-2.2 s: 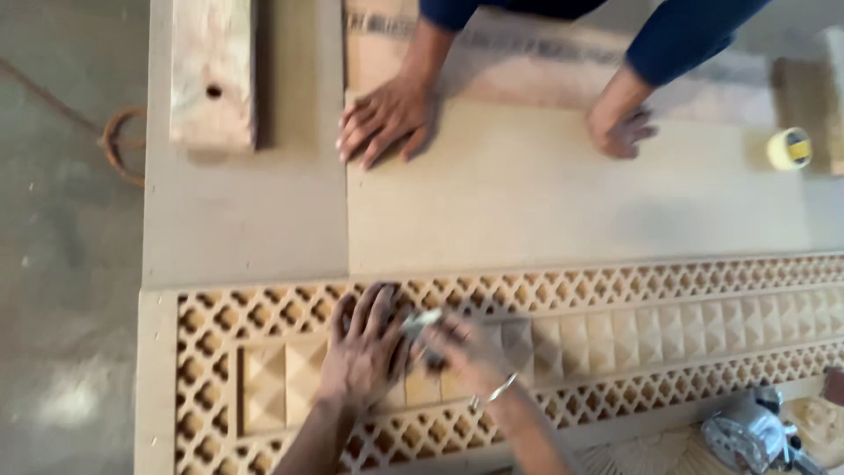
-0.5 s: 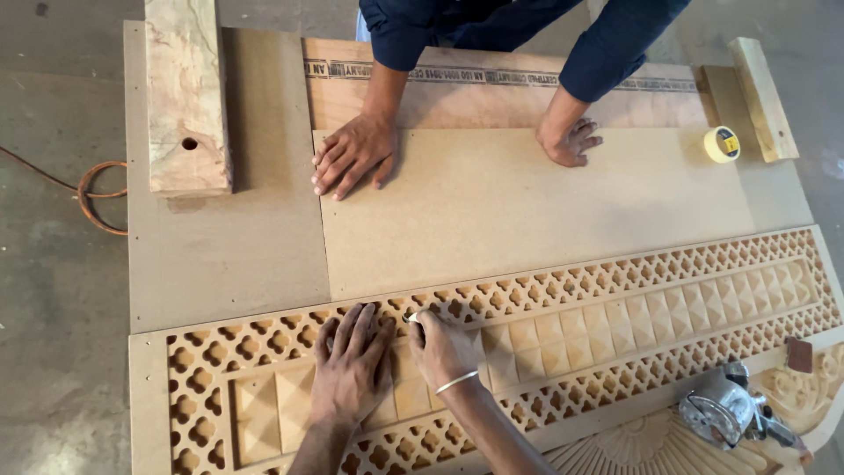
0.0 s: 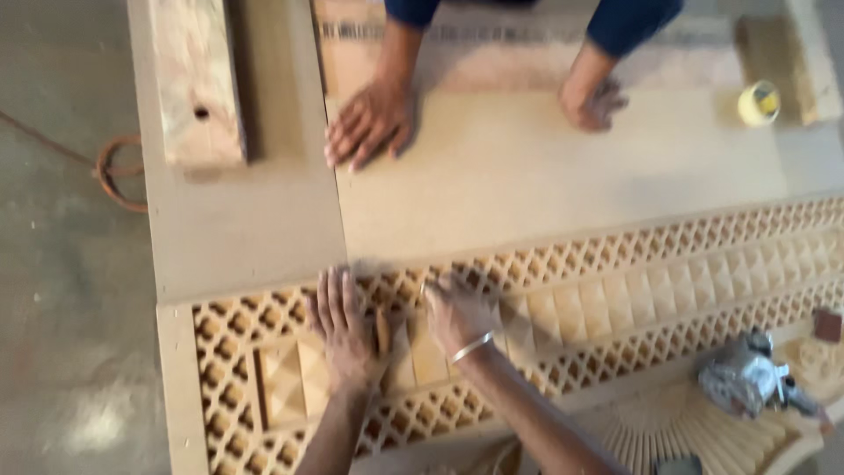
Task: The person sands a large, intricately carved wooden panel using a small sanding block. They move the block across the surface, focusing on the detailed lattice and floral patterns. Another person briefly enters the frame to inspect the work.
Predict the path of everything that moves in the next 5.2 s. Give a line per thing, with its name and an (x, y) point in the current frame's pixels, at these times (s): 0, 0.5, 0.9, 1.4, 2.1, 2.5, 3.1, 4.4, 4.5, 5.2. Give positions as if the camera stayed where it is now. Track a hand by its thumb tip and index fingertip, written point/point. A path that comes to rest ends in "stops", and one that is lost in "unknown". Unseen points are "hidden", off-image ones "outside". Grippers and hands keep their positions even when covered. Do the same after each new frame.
small folded dark gray sandpaper: (429, 297) (426, 295) (424, 290) (421, 291) (454, 237) (444, 243) (425, 254) (451, 258) (449, 262) (447, 280)
left hand: (380, 300)/(345, 267) (399, 319)/(369, 272) (409, 320)/(379, 273) (409, 320)/(385, 272) (402, 301)/(383, 261) (398, 296)/(382, 257) (401, 297)/(376, 255) stops
right hand: (432, 293)/(429, 283) (420, 291)/(425, 289) (414, 288)/(419, 286) (417, 288)/(426, 288) (444, 249)/(453, 252) (451, 244)/(447, 246) (432, 248)/(441, 256) (461, 274)/(462, 271) (458, 278)/(462, 279) (447, 287)/(453, 281)

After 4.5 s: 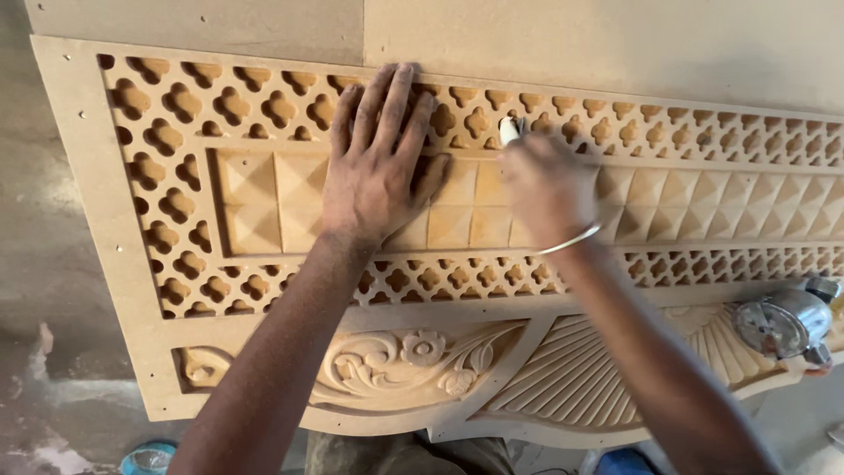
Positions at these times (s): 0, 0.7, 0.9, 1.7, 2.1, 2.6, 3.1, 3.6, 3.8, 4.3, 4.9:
small folded dark gray sandpaper: (518, 129) (510, 153) hidden hidden hidden hidden (556, 163) (533, 138) (575, 123) (544, 142) (555, 135)
left hand: (444, 154)/(422, 89) (443, 156)/(423, 93) (445, 156)/(423, 93) (433, 156)/(418, 88) (432, 154)/(416, 92) (434, 158)/(418, 91) (470, 160)/(433, 83) (498, 168)/(457, 91) (494, 169)/(454, 93) (521, 171)/(483, 89) (524, 170)/(435, 90)
right hand: (523, 154)/(526, 157) (507, 162)/(518, 157) (502, 144)/(507, 150) (474, 149)/(474, 147) (502, 141)/(504, 147) (541, 156)/(543, 156) (535, 150)/(539, 145) (519, 119)/(535, 128) (531, 125)/(533, 125) (537, 135)/(554, 132) (529, 127)/(542, 125)

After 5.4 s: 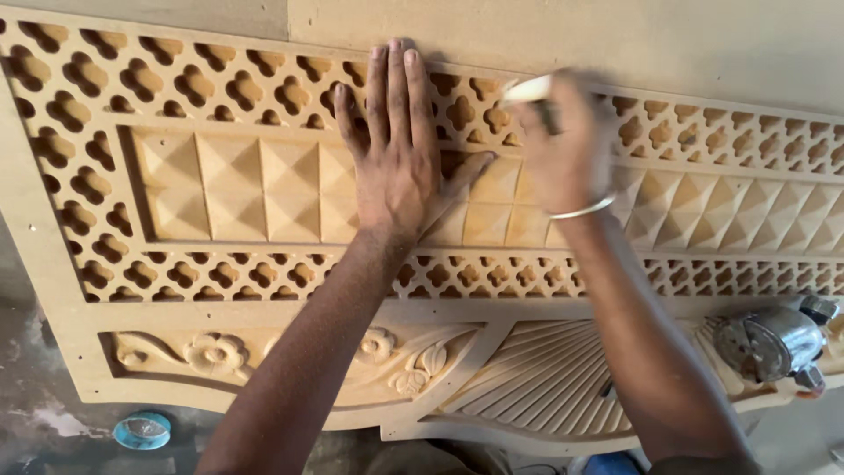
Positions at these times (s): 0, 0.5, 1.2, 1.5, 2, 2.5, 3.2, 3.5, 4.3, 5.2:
small folded dark gray sandpaper: (539, 112) (546, 110) (537, 132) (534, 141) (553, 129) (573, 117) (528, 106) (544, 113) (496, 94) (518, 77)
right hand: (505, 106)/(513, 100) (503, 104)/(518, 102) (519, 124)/(522, 132) (532, 134)/(542, 133) (544, 128)/(549, 129) (543, 113)/(560, 117) (528, 95)/(541, 99) (524, 92)/(537, 92) (494, 90)/(516, 88) (502, 81)/(516, 82)

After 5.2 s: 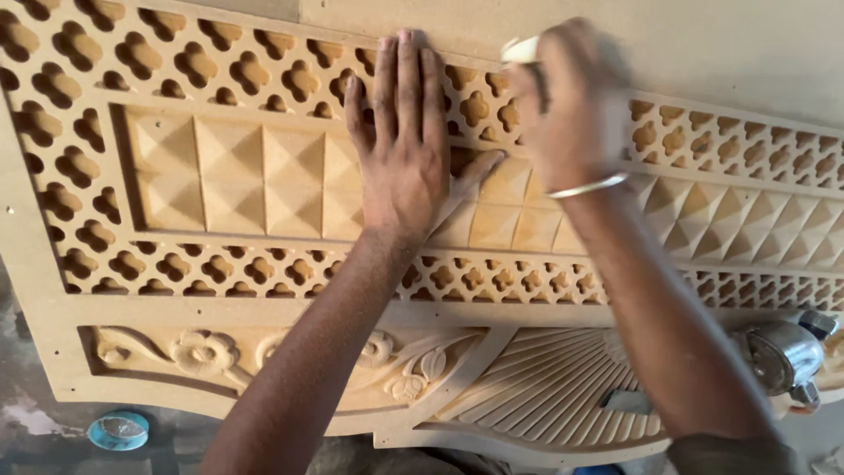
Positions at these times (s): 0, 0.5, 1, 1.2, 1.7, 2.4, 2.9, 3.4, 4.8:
small folded dark gray sandpaper: (533, 82) (507, 121) (548, 116) (564, 123) (487, 119) (579, 148) (596, 128) (572, 161) (612, 170)
left hand: (501, 158)/(421, 62) (437, 204)/(439, 131) (423, 154)/(387, 72) (427, 161)/(398, 75) (309, 160)/(253, 88) (487, 197)/(472, 122) (508, 183)/(493, 110) (509, 181)/(499, 111) (500, 168)/(494, 102)
right hand: (516, 85)/(531, 87) (502, 108)/(521, 104) (539, 128)/(571, 118) (554, 122)/(573, 120) (384, 160)/(403, 108) (578, 142)/(582, 152) (590, 138)/(597, 150) (567, 145)/(575, 145) (594, 167)/(598, 162)

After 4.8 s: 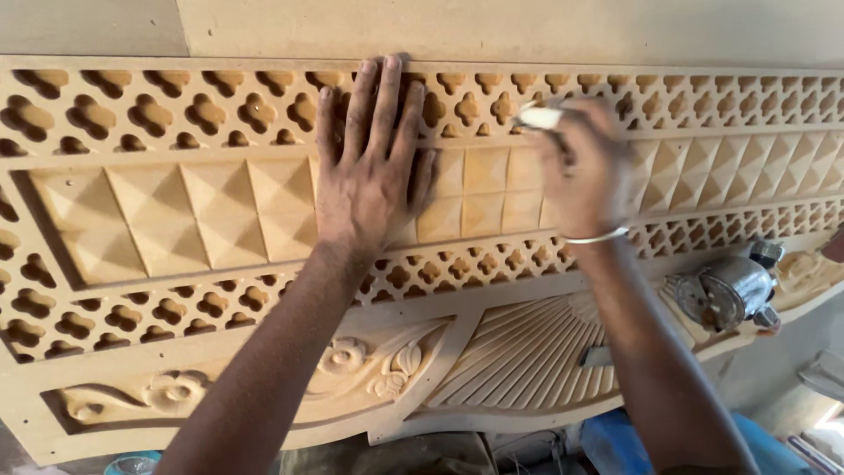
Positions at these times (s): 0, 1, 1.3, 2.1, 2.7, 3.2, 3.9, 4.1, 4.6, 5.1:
small folded dark gray sandpaper: (551, 139) (542, 147) (539, 149) (556, 130) (554, 120) (541, 135) (583, 115) (557, 139) (556, 127) (544, 129)
left hand: (432, 152)/(414, 84) (429, 149)/(410, 81) (429, 149)/(411, 80) (454, 154)/(393, 85) (449, 157)/(385, 87) (450, 152)/(386, 81) (446, 155)/(385, 85) (447, 156)/(387, 85) (462, 135)/(422, 61) (464, 133)/(425, 56)
right hand: (533, 138)/(535, 132) (517, 126)/(520, 133) (537, 142)/(550, 144) (540, 121)/(553, 127) (519, 128)/(522, 119) (531, 121)/(539, 122) (561, 103)/(563, 105) (554, 134)/(561, 134) (541, 123)/(548, 115) (508, 133)/(533, 138)

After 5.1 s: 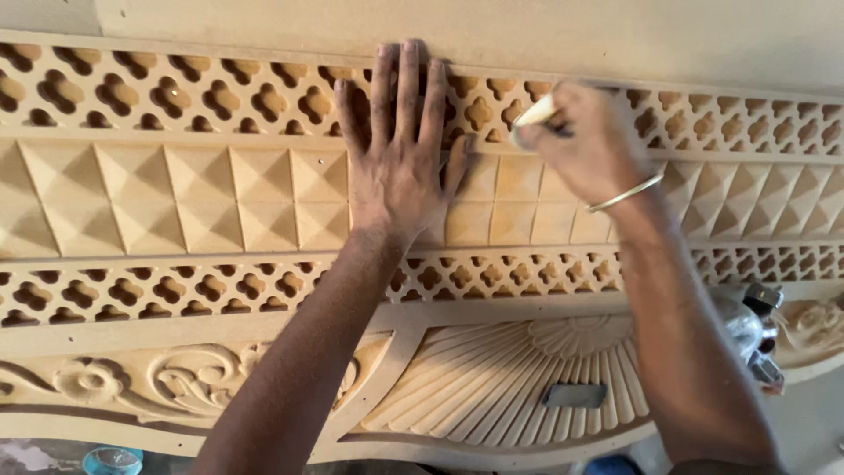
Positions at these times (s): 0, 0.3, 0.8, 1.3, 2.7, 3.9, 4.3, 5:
small folded dark gray sandpaper: (545, 131) (546, 122) (491, 121) (502, 102) (494, 110) (535, 110) (527, 109) hidden
left hand: (466, 132)/(429, 56) (466, 131)/(429, 55) (472, 139)/(429, 59) (470, 147)/(435, 63) (448, 127)/(407, 53) (428, 124)/(397, 44) (427, 128)/(394, 53) (420, 137)/(394, 63)
right hand: (509, 135)/(533, 140) (514, 122)/(519, 114) (485, 133)/(494, 127) (513, 98)/(526, 94) (470, 104)/(472, 91) (519, 115)/(532, 116) (526, 105)/(528, 108) (492, 115)/(496, 101)

